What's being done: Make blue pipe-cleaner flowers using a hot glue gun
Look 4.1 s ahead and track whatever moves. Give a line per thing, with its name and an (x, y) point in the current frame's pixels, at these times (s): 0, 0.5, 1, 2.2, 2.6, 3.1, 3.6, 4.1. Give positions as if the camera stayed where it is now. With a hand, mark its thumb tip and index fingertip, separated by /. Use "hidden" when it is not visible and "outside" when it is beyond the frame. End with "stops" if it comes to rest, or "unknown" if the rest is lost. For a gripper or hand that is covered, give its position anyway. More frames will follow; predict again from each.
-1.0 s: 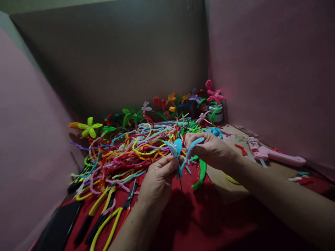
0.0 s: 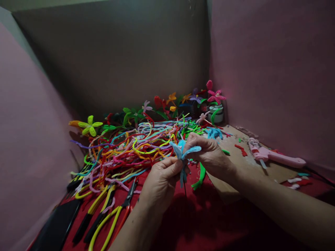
right hand: (184, 153)/(187, 156) (183, 155)/(186, 155) (183, 157)/(186, 158) (182, 168)/(180, 159) (183, 165)/(185, 162) (183, 163)/(184, 160) (183, 161)/(183, 164) (183, 163)/(184, 164)

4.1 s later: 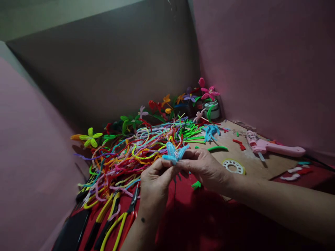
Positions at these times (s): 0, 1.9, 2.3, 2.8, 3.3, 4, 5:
blue pipe-cleaner flower: (174, 155) (161, 150) (160, 150) (171, 153) (181, 142) (177, 145) (152, 149)
pink hot glue gun: (270, 147) (270, 147) (270, 147) (270, 147) (270, 147) (262, 130) (193, 150)
blue pipe-cleaner petal: hidden (208, 132) (208, 127) (184, 150) (194, 142) (191, 144) (164, 148)
left hand: (180, 167)/(179, 169) (170, 160)/(166, 161) (168, 159)/(165, 158) (181, 160)/(180, 157) (191, 150)/(187, 150) (188, 154)/(182, 155) (161, 154)/(158, 157)
right hand: (177, 166)/(178, 167) (214, 134)/(212, 133) (205, 122)/(203, 119) (186, 156)/(186, 148) (215, 142)/(211, 136) (258, 139)/(244, 132) (194, 163)/(186, 163)

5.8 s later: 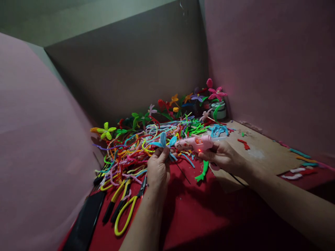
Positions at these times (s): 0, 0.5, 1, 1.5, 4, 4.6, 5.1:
pink hot glue gun: (198, 144) (198, 144) (199, 145) (201, 143) (242, 129) (246, 131) (244, 126)
right hand: (199, 153)/(192, 153) (199, 154)/(188, 150) (199, 154)/(187, 147) (201, 154)/(194, 153) (233, 133)/(227, 131) (245, 135)/(250, 118) (240, 130)/(244, 120)

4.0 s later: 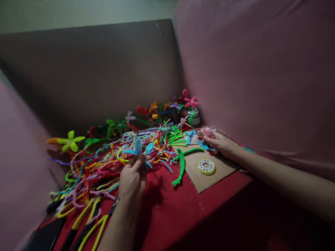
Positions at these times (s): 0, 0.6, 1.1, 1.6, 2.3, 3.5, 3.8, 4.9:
blue pipe-cleaner flower: (137, 149) (139, 150) (140, 150) (142, 150) (138, 150) (143, 153) (143, 153) (152, 157)
pink hot glue gun: (208, 135) (214, 135) (212, 131) (217, 131) (220, 139) (229, 148) stops
blue pipe-cleaner petal: (149, 149) (150, 149) (151, 150) (152, 150) (149, 149) (157, 150) (156, 151) (162, 160)
left hand: (145, 155)/(143, 154) (147, 155)/(145, 156) (147, 155)/(145, 157) (148, 155)/(147, 157) (145, 156)/(143, 156) (150, 158)/(149, 159) (148, 159)/(149, 157) (159, 165)/(154, 169)
right hand: (203, 138)/(199, 136) (214, 139)/(217, 124) (210, 135)/(213, 127) (213, 135)/(216, 125) (217, 144)/(220, 133) (196, 156)/(192, 157) (157, 158)/(153, 143) (160, 161)/(158, 164)

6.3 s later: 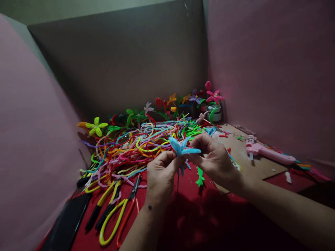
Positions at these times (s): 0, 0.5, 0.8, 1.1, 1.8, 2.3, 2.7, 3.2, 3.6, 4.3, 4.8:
blue pipe-cleaner flower: (181, 149) (185, 152) (187, 156) (185, 150) (191, 156) (189, 148) (190, 151) (185, 152) (189, 152) (186, 150) (197, 167)
blue pipe-cleaner petal: (192, 151) (198, 161) (197, 167) (197, 159) hidden hidden hidden hidden hidden hidden hidden
left hand: (184, 158)/(182, 161) (186, 162)/(186, 160) (187, 165)/(187, 161) (184, 163)/(185, 160) (186, 165)/(191, 165) (186, 158)/(186, 159) (191, 160)/(196, 164) (182, 161)/(186, 167) (186, 162)/(190, 164) (186, 158)/(188, 164) (196, 169)/(192, 182)
right hand: (186, 154)/(191, 149) (186, 162)/(185, 161) (188, 163)/(187, 159) (187, 162)/(185, 158) (189, 162)/(193, 166) (190, 159)/(191, 158) (192, 158)/(195, 166) (213, 147)/(210, 130) (207, 161)/(202, 162) (211, 157)/(204, 155) (195, 148)/(198, 155)

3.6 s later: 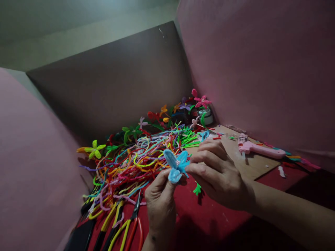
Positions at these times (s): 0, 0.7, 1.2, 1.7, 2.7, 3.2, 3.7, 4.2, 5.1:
blue pipe-cleaner flower: (177, 166) (172, 165) (184, 180) (175, 177) (168, 165) (169, 163) (169, 164) (159, 169) (174, 167)
pink hot glue gun: (255, 148) (255, 148) (255, 148) (255, 148) (255, 148) (255, 148) (255, 148) (255, 148) (248, 146)
blue pipe-cleaner petal: hidden hidden hidden hidden (202, 140) (203, 140) (199, 137) (192, 132) (185, 152)
left hand: (177, 175)/(180, 176) (175, 172)/(178, 177) (185, 181)/(184, 195) (180, 180)/(177, 184) (170, 172)/(173, 179) (171, 170)/(174, 178) (171, 170)/(174, 179) (167, 175)/(169, 172) (178, 180)/(180, 179)
right hand: (191, 173)/(187, 175) (192, 170)/(185, 169) (178, 163)/(183, 168) (186, 139)/(186, 146) (209, 147)/(209, 148) (208, 140)/(204, 140) unknown

